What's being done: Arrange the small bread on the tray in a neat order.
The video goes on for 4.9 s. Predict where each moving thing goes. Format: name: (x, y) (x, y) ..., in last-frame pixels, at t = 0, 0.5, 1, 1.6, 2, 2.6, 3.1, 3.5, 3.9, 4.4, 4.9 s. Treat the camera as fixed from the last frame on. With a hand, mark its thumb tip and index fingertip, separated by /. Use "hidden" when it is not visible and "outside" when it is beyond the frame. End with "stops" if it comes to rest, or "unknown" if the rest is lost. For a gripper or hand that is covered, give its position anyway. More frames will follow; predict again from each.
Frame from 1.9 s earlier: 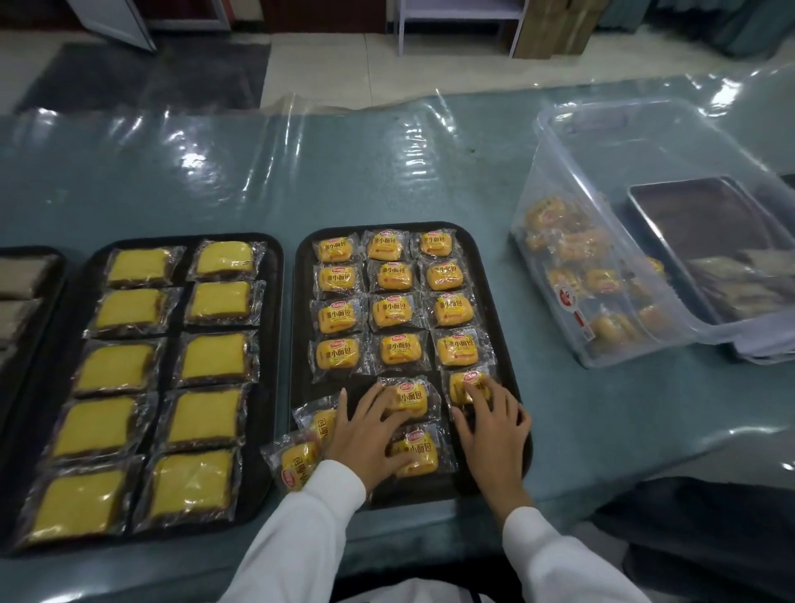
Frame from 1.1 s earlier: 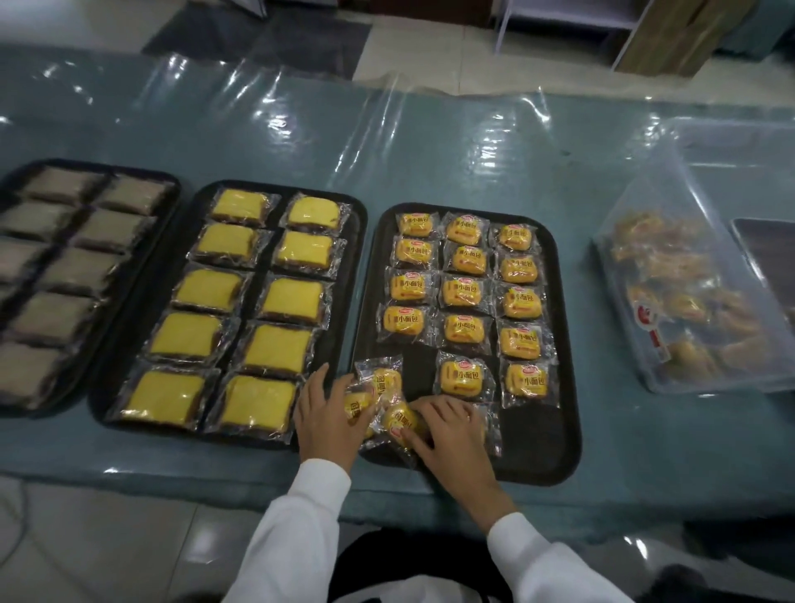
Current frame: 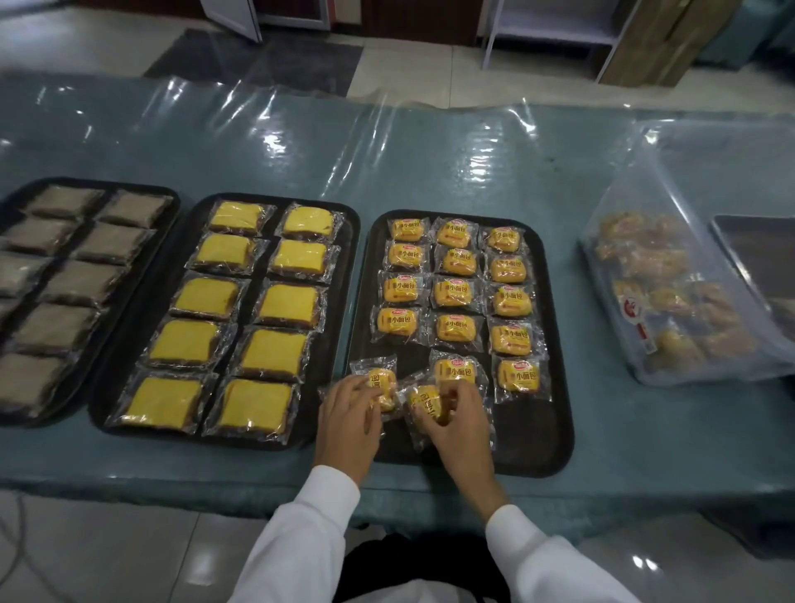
small wrapped yellow bread: (427, 402) (519, 430) (523, 440) (527, 433) (522, 434) (525, 427) stops
small wrapped yellow bread: (381, 385) (381, 385) (381, 385) (381, 385) (381, 385) (381, 385) (381, 385) (379, 386) (379, 385) (392, 380) (396, 378)
small wrapped yellow bread: (352, 413) (351, 411) (351, 411) (351, 411) (351, 411) (351, 411) (358, 410) (353, 413) (368, 416) (374, 415) (372, 410)
left hand: (374, 408)/(381, 396) (507, 468)/(507, 445) (517, 471)/(501, 459) (519, 446)/(514, 432) (513, 460)/(510, 424) (510, 446)/(506, 415) (369, 404)/(368, 387) (352, 406)/(320, 383) (372, 406)/(349, 372) (384, 392)/(374, 360) (374, 375)/(369, 363)
right hand: (416, 408)/(438, 397) (517, 421)/(551, 414) (550, 426)/(554, 422) (560, 438)/(563, 435) (538, 444)/(546, 426) (546, 433)/(549, 411) (445, 408)/(440, 398) (395, 402)/(395, 392) (404, 401)/(402, 393) (396, 402)/(413, 378) (412, 364)/(412, 353)

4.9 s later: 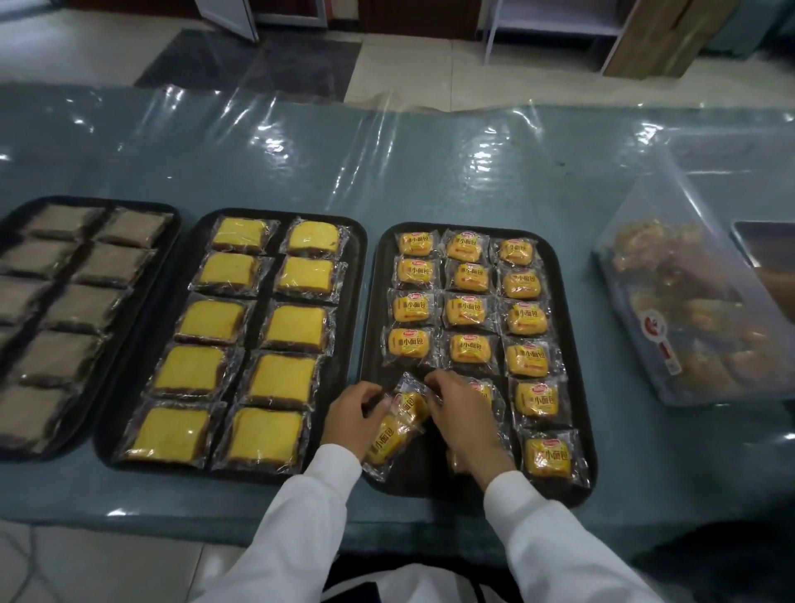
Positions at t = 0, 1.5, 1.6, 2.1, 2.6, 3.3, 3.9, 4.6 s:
small wrapped yellow bread: (411, 407) (409, 393) stops
left hand: (388, 403)/(382, 390) (406, 414)/(410, 387) (407, 415)/(413, 388) (408, 393)/(400, 344) (414, 396)/(403, 339) (433, 376)/(426, 334) (437, 335)/(429, 303) (404, 441)/(398, 398)
right hand: (427, 392)/(427, 380) (420, 420)/(420, 405) (417, 422)/(418, 405) (420, 406)/(419, 382) (417, 384)/(423, 355) (445, 367)/(465, 338) (445, 329)/(464, 304) (415, 447)/(411, 412)

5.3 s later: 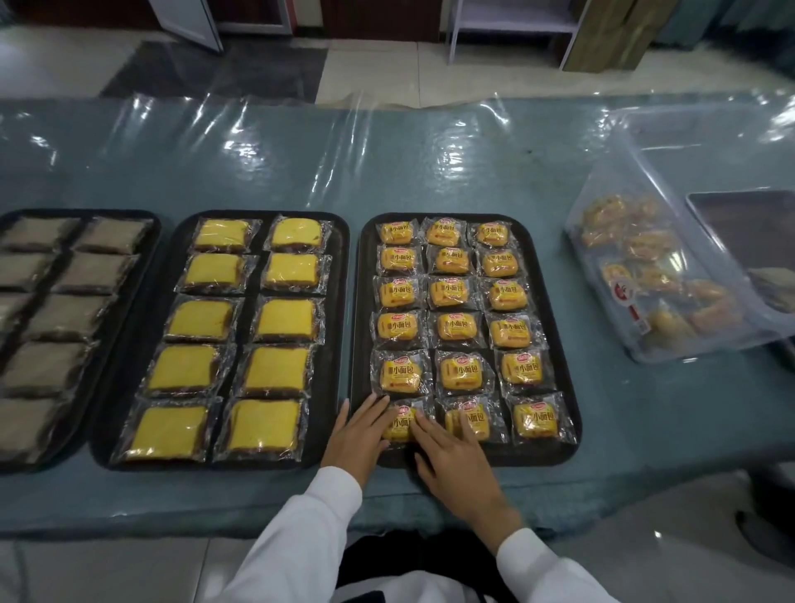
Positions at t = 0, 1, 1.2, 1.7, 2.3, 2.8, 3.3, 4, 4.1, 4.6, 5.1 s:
left hand: (381, 457)/(395, 416) (421, 411)/(413, 365) (422, 391)/(413, 352) (434, 316)/(431, 286) (448, 298)/(437, 269) (431, 275)/(421, 254) (408, 268)/(402, 249) (408, 244)/(406, 227) (407, 244)/(405, 228) (405, 238)/(402, 224) (447, 267)/(446, 243)
right hand: (419, 456)/(413, 428) (449, 400)/(461, 362) (449, 385)/(460, 350) (453, 315)/(466, 284) (457, 282)/(463, 261) (463, 275)/(466, 253) (443, 302)/(444, 283) (446, 271)/(442, 250) (442, 259)/(442, 238) (443, 237)/(436, 223) (493, 267)/(492, 250)

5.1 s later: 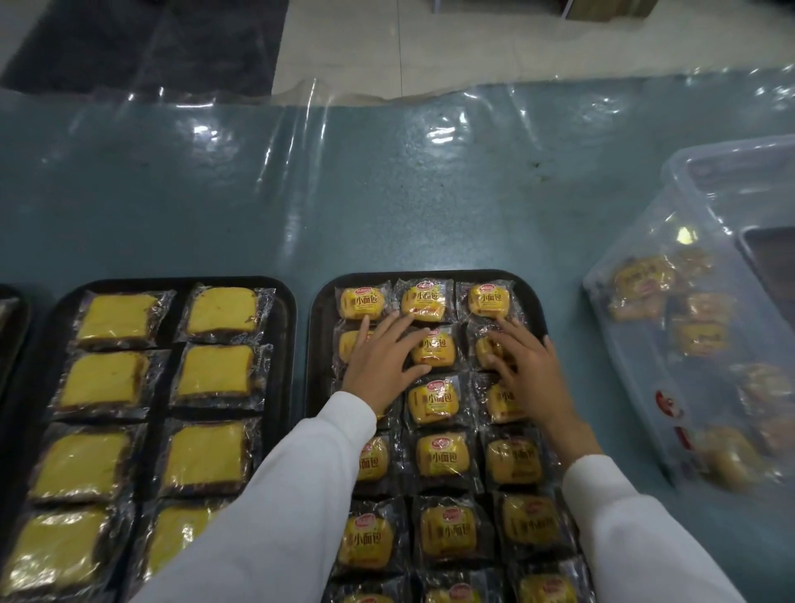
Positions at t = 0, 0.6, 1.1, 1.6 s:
left hand: (429, 364)/(427, 326) (394, 367)/(383, 332) (390, 376)/(374, 336) (386, 396)/(371, 354)
right hand: (491, 359)/(490, 332) (490, 364)/(493, 332) (475, 358)/(485, 323) (475, 388)/(492, 347)

